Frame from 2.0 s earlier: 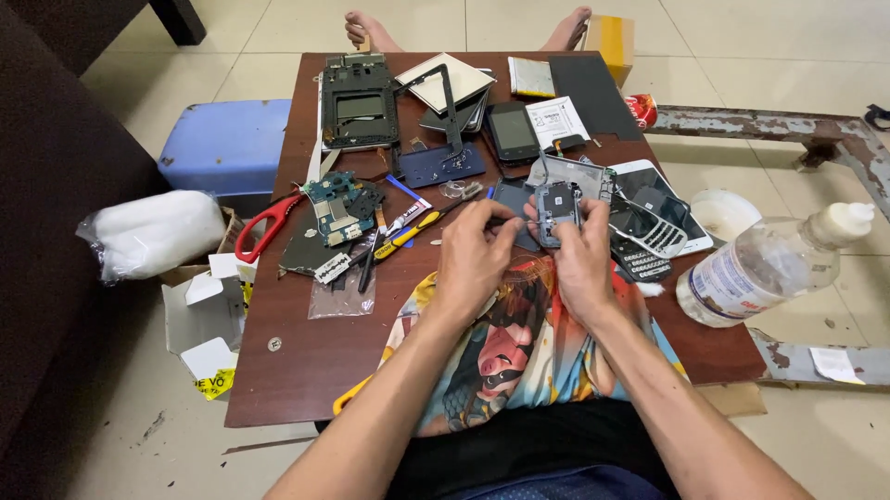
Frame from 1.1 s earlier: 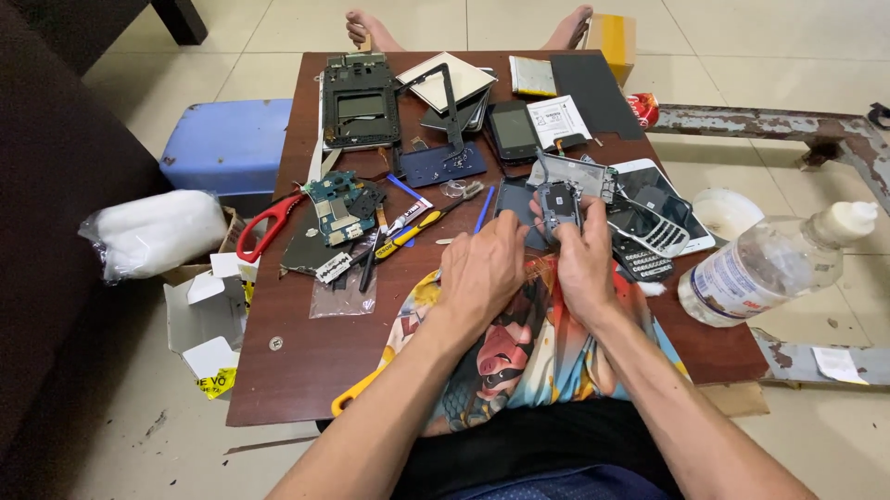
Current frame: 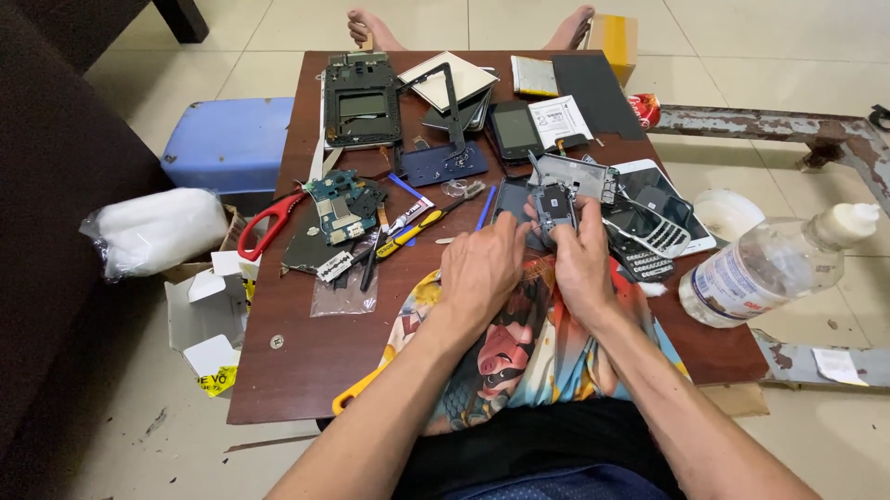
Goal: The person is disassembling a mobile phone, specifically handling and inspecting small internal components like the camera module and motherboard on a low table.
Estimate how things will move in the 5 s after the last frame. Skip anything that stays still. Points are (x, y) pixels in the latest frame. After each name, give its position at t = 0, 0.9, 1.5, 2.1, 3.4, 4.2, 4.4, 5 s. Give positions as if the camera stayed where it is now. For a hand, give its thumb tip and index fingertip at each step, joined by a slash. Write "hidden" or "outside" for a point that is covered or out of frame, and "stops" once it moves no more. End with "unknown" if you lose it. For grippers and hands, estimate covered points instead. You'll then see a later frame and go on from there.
left hand: (524, 230)/(503, 243) (527, 228)/(510, 236) (528, 231)/(509, 240) (524, 226)/(507, 241) (522, 227)/(506, 238) (524, 230)/(514, 228) stops

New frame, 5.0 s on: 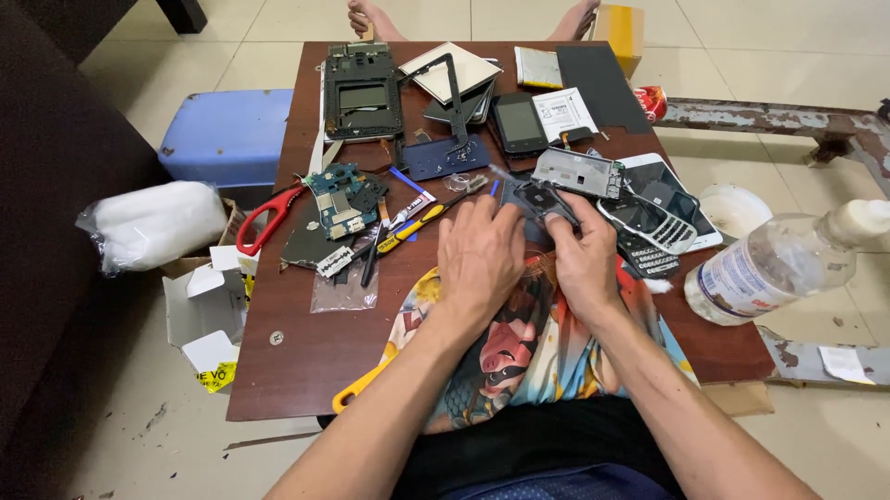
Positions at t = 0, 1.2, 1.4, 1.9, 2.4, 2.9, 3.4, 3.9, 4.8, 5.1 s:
metal tweezers: (445, 237) (445, 237) (445, 237) (445, 237) (445, 237) (445, 237) (445, 237) (496, 216) (459, 213) (459, 213)
left hand: (522, 223)/(512, 226) (524, 217)/(516, 218) (522, 218)/(514, 217) (523, 217)/(513, 217) (520, 217)/(512, 215) (477, 202)/(479, 194) (451, 218)/(445, 212) (491, 228)/(483, 220) (526, 229)/(514, 229) (524, 226)/(516, 230)

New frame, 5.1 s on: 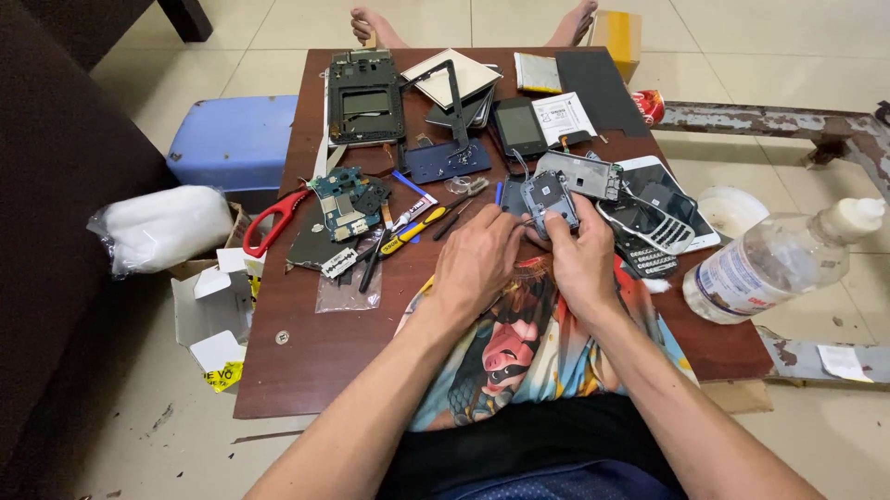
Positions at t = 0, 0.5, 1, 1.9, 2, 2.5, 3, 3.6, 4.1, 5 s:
metal tweezers: (452, 222) (452, 222) (452, 222) (470, 206) (471, 209) (474, 237) (468, 241) (461, 246) stops
left hand: (524, 227)/(517, 231) (442, 181)/(445, 186) (436, 175)/(428, 173) (466, 220)/(458, 217) (468, 223)/(462, 218) (455, 220)/(443, 216) (468, 201)/(460, 197) (523, 248)/(512, 252) (524, 247)/(515, 250) (529, 236)/(539, 263)
right hand: (552, 213)/(549, 189) (551, 216)/(548, 192) (549, 218)/(548, 194) (549, 218)/(548, 194) (550, 217)/(547, 195) (558, 214)/(559, 194) (572, 209)/(564, 199) (564, 213)/(572, 196) (563, 212)/(571, 196) (570, 211)/(559, 200)

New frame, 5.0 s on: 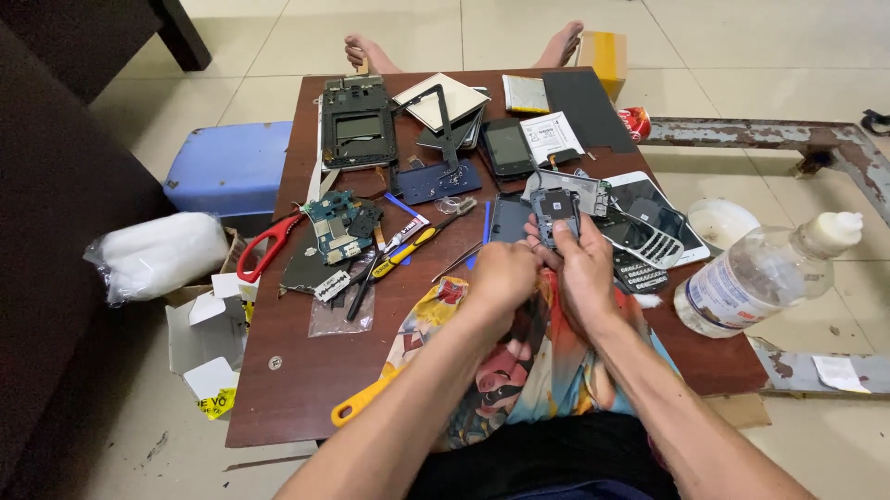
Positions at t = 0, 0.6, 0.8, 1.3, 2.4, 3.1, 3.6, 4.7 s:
left hand: (524, 249)/(535, 275) (533, 247)/(516, 268) (531, 252)/(510, 253) (526, 244)/(511, 265) (527, 249)/(513, 269) (524, 258)/(511, 253) (522, 248)/(508, 263) (504, 266)/(484, 261)

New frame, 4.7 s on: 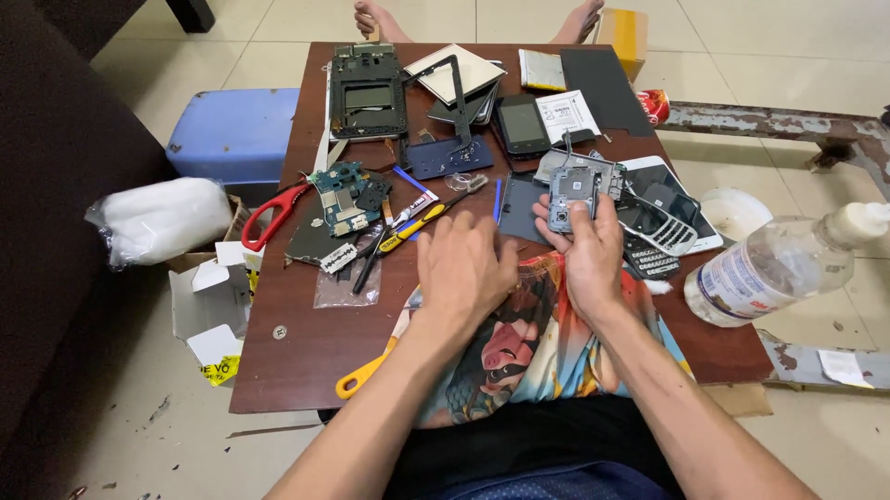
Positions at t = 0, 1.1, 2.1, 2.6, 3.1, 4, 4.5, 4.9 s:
grey phone inner frame with motherboard: (573, 197) (556, 199) (551, 201) (549, 203) (547, 203) (546, 204) (547, 205) (556, 200)
left hand: (509, 249)/(488, 244) (529, 237)/(516, 240) (532, 241)/(518, 247) (533, 238)/(524, 236) (528, 238)/(525, 229) (527, 238)/(524, 236) (522, 234)/(517, 242) (524, 241)/(512, 246)
right hand: (581, 202)/(570, 192) (568, 212)/(559, 194) (558, 212)/(546, 196) (557, 212)/(543, 198) (549, 212)/(538, 197) (551, 212)/(543, 196) (552, 213)/(539, 198) (565, 213)/(554, 194)

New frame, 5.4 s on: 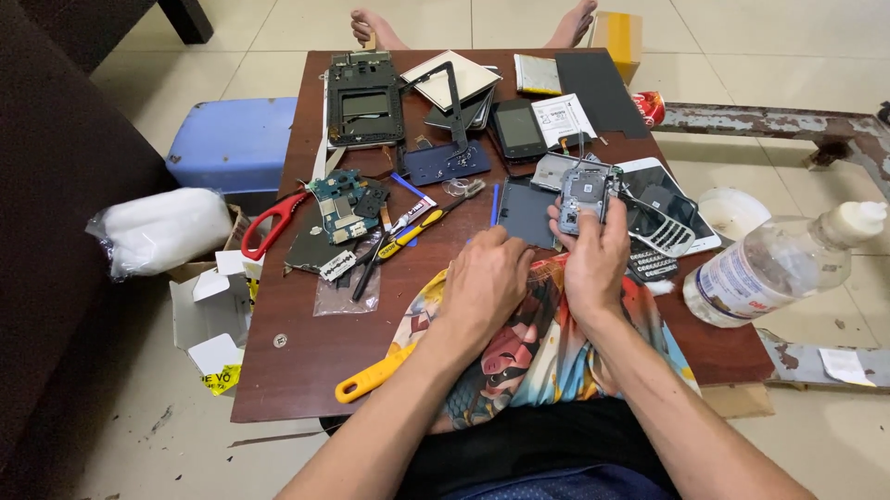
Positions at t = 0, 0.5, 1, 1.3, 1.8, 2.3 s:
grey phone inner frame with motherboard: (584, 197) (581, 199) (582, 200) (578, 202) (563, 207) (563, 207)
left hand: (531, 252)/(517, 262) (535, 250)/(520, 265) (514, 234)/(507, 234) (461, 226)/(460, 224) (480, 247)/(470, 249) (484, 245)/(470, 251)
right hand: (588, 211)/(584, 191) (585, 211)/(582, 194) (585, 213)/(581, 196) (580, 211)/(577, 197) (569, 212)/(561, 206) (570, 214)/(563, 204)

